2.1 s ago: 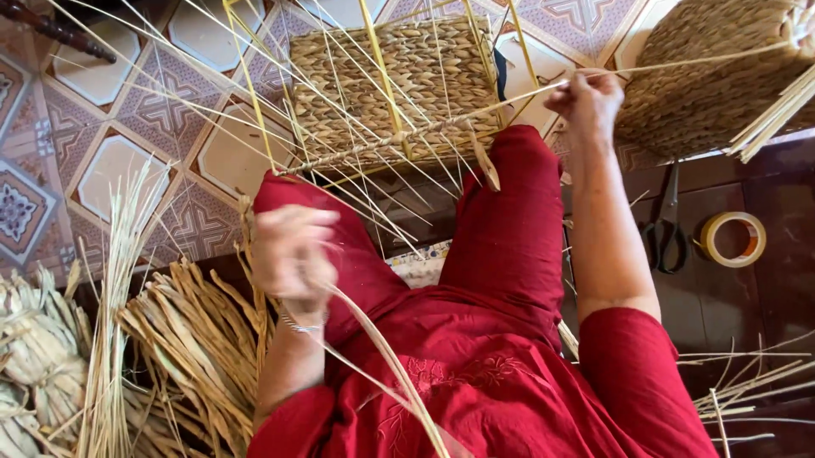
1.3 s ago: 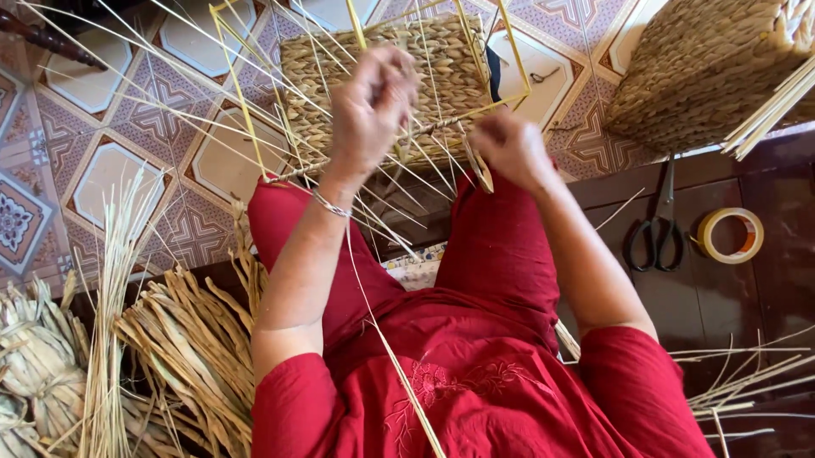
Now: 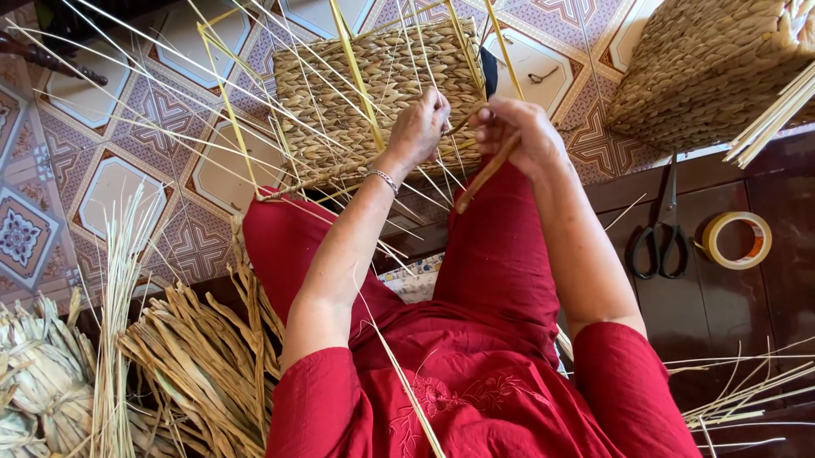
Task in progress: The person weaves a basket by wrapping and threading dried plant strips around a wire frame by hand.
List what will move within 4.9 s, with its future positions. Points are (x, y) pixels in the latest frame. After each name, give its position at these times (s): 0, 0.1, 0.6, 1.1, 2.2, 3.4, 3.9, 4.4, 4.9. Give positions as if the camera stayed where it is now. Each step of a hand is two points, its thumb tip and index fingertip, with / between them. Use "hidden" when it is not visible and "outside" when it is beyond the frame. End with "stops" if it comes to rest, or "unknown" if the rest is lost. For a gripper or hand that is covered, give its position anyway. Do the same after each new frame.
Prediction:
tan dried weaving strip: (490, 165) (489, 162) (466, 50) (476, 37) (482, 124) (466, 101) (466, 129) (490, 157) (498, 162)
left hand: (447, 104)/(444, 110) (450, 111)/(445, 111) (448, 121)/(454, 119) (451, 122)/(454, 115) (449, 130)/(452, 105) (455, 127)/(458, 103) (455, 133)/(461, 127) (444, 117)/(450, 102) (454, 117)/(456, 114)
right hand: (496, 100)/(487, 115) (493, 88)/(488, 108) (536, 25)/(472, 65) (458, 144)/(456, 137) (481, 109)/(490, 108) (478, 69)/(476, 76) (471, 140)/(481, 132) (523, 174)/(528, 174) (703, 153)/(714, 171)

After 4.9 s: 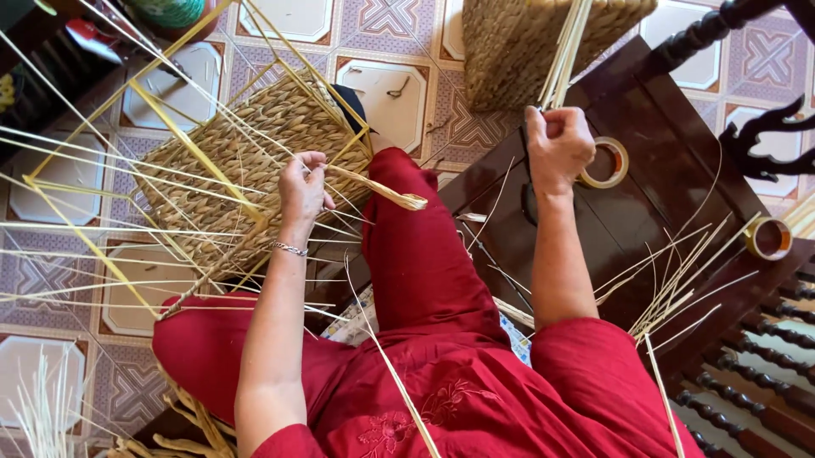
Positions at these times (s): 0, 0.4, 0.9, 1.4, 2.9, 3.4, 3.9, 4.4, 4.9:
tan dried weaving strip: (376, 187) (376, 187) (360, 171) (360, 171) (347, 183) (353, 177) (336, 124) (305, 83) (342, 177)
thin pale plant strip: (553, 89) (527, 116) (492, 132) (493, 109) (13, 223) (271, 100) (256, 115) (261, 114) (273, 112)
left hand: (322, 163)/(323, 159) (322, 170)/(295, 144) (456, 174)/(456, 160) (434, 160)/(439, 160) (113, 204)/(129, 191) (299, 136)/(300, 137) (328, 163)/(308, 146) (330, 165)/(331, 157) (326, 165)/(328, 167)
right hand: (534, 110)/(549, 121) (512, 160)/(513, 169) (457, 194)/(456, 198) (541, 115)/(519, 110) (367, 190)/(371, 165) (380, 173)/(383, 191) (355, 92)/(340, 115) (352, 164)/(350, 169) (341, 190)/(341, 172)

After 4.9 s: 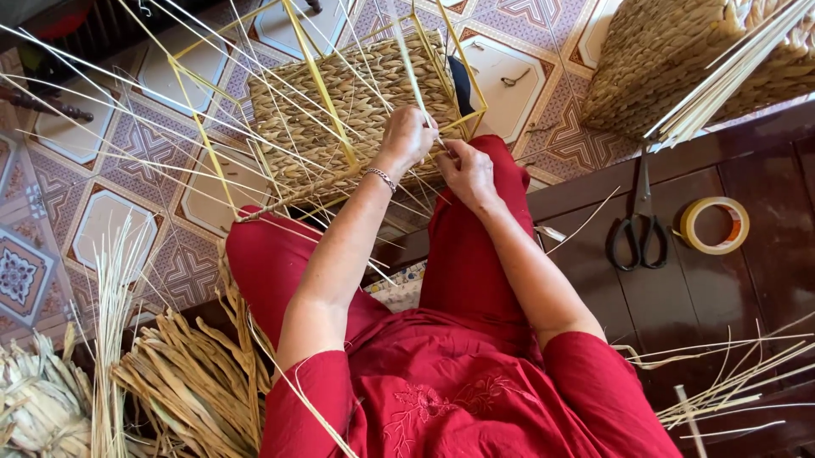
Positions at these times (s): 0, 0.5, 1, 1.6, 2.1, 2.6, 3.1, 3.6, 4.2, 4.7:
tan dried weaving strip: (444, 145) (441, 143) (460, 140) (486, 55) (479, 50) (489, 66) (453, 115) (463, 128) (475, 148) (488, 176)
thin pale plant strip: (406, 61) (393, 65) (386, 60) (387, 56) (407, 58) (405, 55) (412, 51) (396, 51) (395, 53) (389, 54)
left hand: (432, 129)/(434, 131) (420, 142)/(431, 118) (430, 136)/(438, 110) (441, 120)/(440, 121) (441, 123)/(439, 130) (439, 118)/(441, 121) (439, 115)/(441, 122) (436, 116)/(435, 126) stops
right hand: (439, 157)/(446, 140) (443, 147)/(445, 145) (462, 142)/(465, 137) (452, 104)/(466, 106) (450, 121)/(452, 122) (451, 121)/(462, 100) (459, 133)/(452, 113) (473, 142)/(461, 148) (504, 185)/(487, 169) (525, 220)/(514, 219)

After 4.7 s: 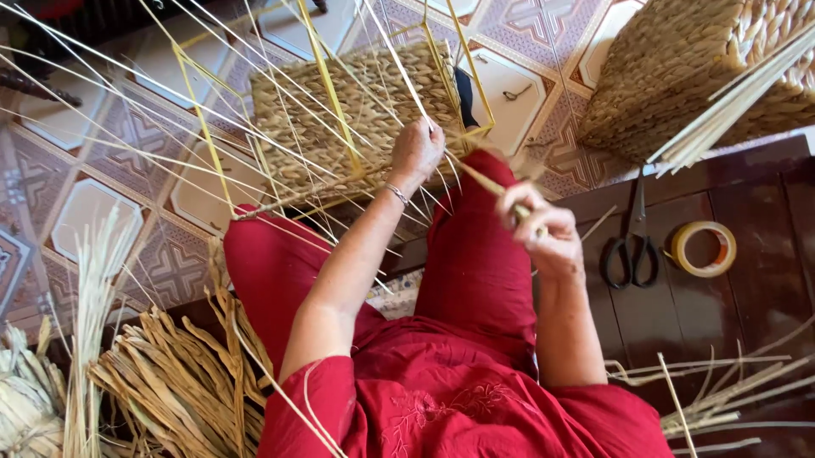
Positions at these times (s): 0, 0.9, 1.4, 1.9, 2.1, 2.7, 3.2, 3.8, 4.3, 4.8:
yellow wire basket frame with woven base: (344, 121) (345, 122) (342, 119) (344, 119) (343, 118) (343, 115) (346, 116) (360, 112) stops
tan dried weaving strip: (494, 188) (429, 85) (449, 133) (465, 143) (497, 142) (492, 164) (496, 141) (466, 154) (466, 155) (480, 161)
thin pale plant strip: (399, 64) (405, 67) (404, 68) (426, 70) (422, 68) (412, 66) (438, 71) stops
thin pale plant strip: (290, 405) (290, 405) (290, 405) (290, 405) (290, 405) (290, 405) (290, 405) hidden hidden (480, 132)
left hand: (438, 127)/(435, 138) (448, 137)/(447, 139) (443, 138)/(441, 139) (439, 152)/(447, 152) (444, 151)/(447, 153) (448, 141)/(446, 138) (453, 145)/(456, 142) (426, 158)/(431, 155) (399, 397)/(429, 400) (440, 174)/(450, 170)
right hand: (530, 232)/(518, 231) (468, 125)/(472, 107) (465, 162)/(468, 159) (473, 142)/(477, 137) (471, 154)/(475, 149) (486, 138)/(480, 136) (488, 90)/(474, 87) (473, 164)/(477, 170) (475, 170)/(479, 176) (494, 174)/(498, 169)

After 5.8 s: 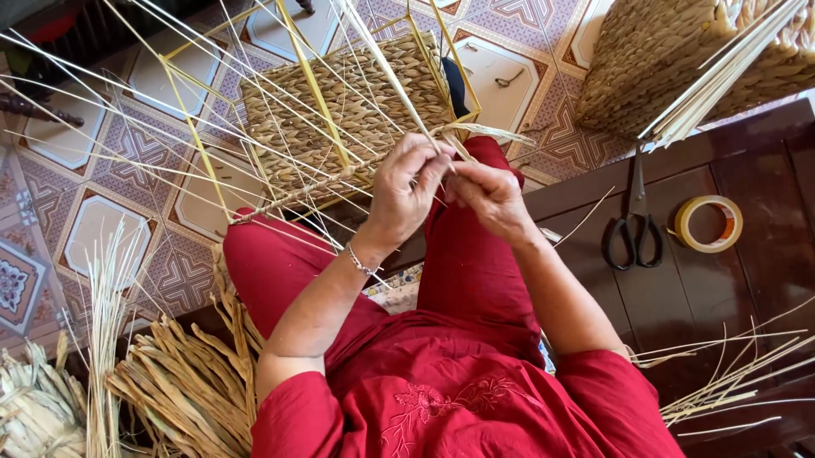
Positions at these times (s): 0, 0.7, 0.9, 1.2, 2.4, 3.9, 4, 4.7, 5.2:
tan dried weaving strip: (461, 150) (456, 152) (475, 161) (483, 138) (419, 91) (446, 145) (446, 146) (463, 165) (472, 139)
thin pale plant strip: (397, 87) (418, 56) (418, 57) (420, 60) hidden hidden hidden hidden hidden
left hand: (448, 162)/(449, 148) (434, 100)/(434, 110) (438, 113)/(437, 119) (438, 122)/(439, 120) (438, 124)/(441, 122) (440, 129)/(443, 129) (439, 129)/(443, 126) (439, 131)/(444, 120) (440, 137)/(447, 113)
right hand: (458, 178)/(445, 167) (467, 166)/(472, 174) (475, 152)/(472, 162) (481, 113)/(472, 120) (481, 116)/(485, 107) (441, 150)/(449, 146) (441, 149)/(446, 147) (457, 143)/(457, 154) (481, 134)/(475, 125)

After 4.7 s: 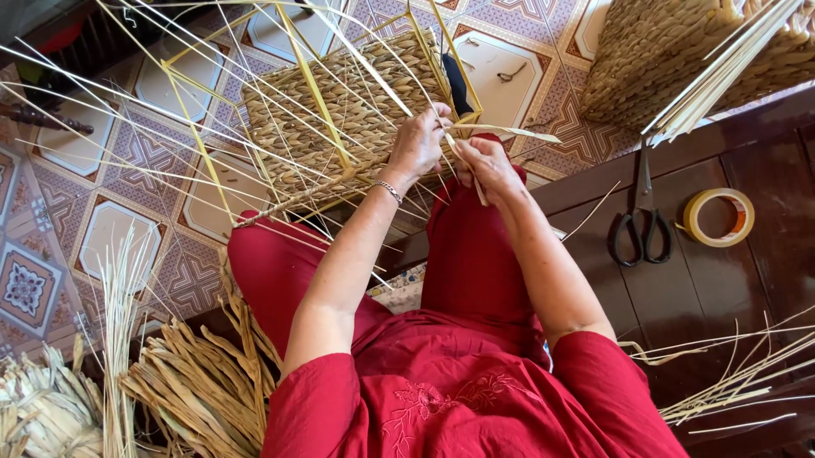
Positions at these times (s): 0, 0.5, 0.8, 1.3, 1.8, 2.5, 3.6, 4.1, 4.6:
yellow wire basket frame with woven base: (336, 114) (333, 114) (334, 111) (329, 113) (333, 114) (335, 118) (342, 105) (355, 103) (362, 105)
tan dried weaving strip: (466, 163) (473, 137) (472, 94) (456, 110) (461, 126) (461, 101) (470, 145) (478, 141) (494, 141)
thin pale plant strip: (372, 71) (377, 69) (376, 69) (369, 65) (371, 67) (375, 78) (360, 57) (367, 55) (384, 64)
thin pale plant strip: hidden hidden hidden hidden hidden hidden hidden (686, 105) (627, 108)
left hand: (441, 129)/(446, 118) (442, 136)/(449, 112) (448, 124)/(445, 111) (449, 116)/(454, 117) (455, 128)/(459, 129) (459, 128)/(461, 116) (453, 120)/(452, 112) (460, 121)/(447, 95) (485, 154)/(492, 148)
right hand: (459, 141)/(459, 152) (482, 132)/(476, 123) (479, 84)/(483, 85) (475, 101)/(487, 103) (469, 144)/(478, 129) (469, 89)/(473, 75) (637, 146)/(613, 133) (652, 138)/(626, 129) (505, 211)/(501, 207)

